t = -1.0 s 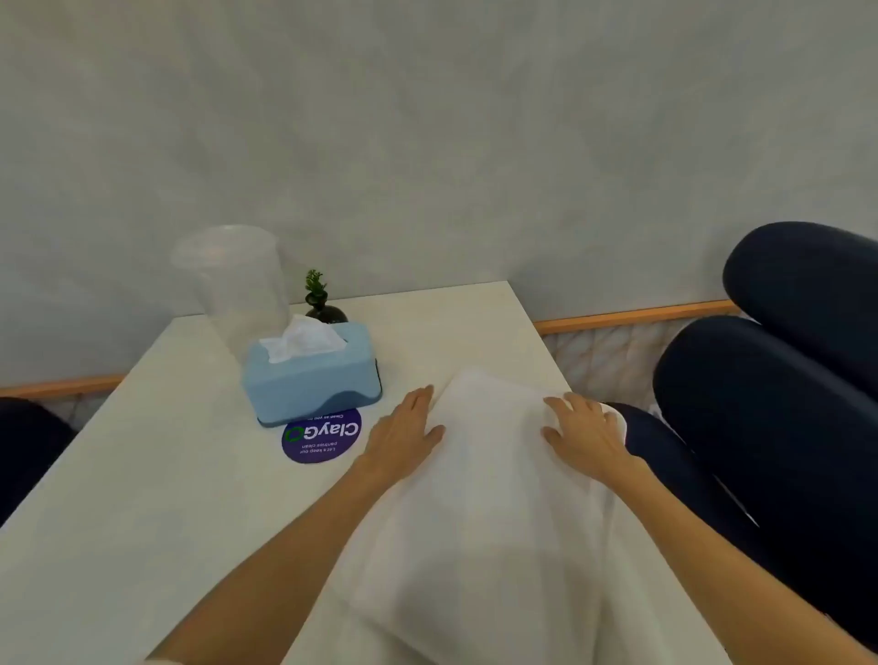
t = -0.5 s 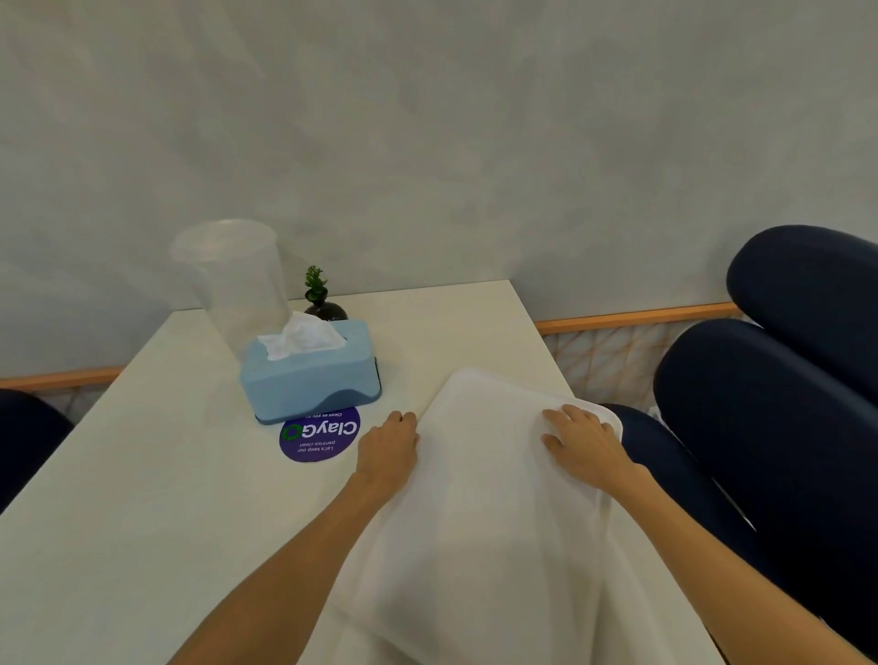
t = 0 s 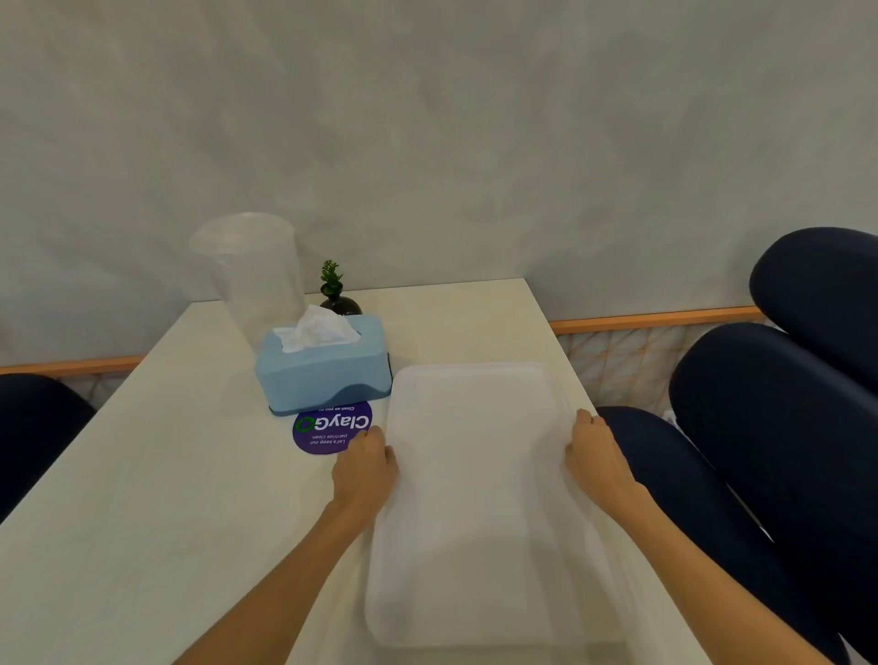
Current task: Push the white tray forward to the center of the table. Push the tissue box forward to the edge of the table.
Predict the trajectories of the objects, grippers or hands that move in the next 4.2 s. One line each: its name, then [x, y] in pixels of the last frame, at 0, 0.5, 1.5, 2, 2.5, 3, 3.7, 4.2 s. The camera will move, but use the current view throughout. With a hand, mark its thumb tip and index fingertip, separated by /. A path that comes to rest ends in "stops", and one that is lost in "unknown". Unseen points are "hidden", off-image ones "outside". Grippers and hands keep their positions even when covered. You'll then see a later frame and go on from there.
white plastic tray: [483, 483] [514, 496] [527, 510] stops
light blue tissue box: [324, 363] [324, 363] [324, 363] [323, 357] [327, 350] [411, 299] [459, 281] [463, 274]
left hand: [387, 443]/[379, 444] [411, 461]/[404, 462] [295, 430]/[294, 430] [255, 353]/[257, 381] [278, 349]/[277, 371] [367, 301]/[362, 316] [427, 275]/[424, 294] [434, 266]/[430, 287]
right hand: [575, 437]/[579, 424] [598, 446]/[601, 440] [487, 406]/[489, 376] [377, 333]/[392, 340] [364, 334]/[376, 343] [447, 291]/[454, 294] [489, 276]/[493, 285] [492, 265]/[497, 276]

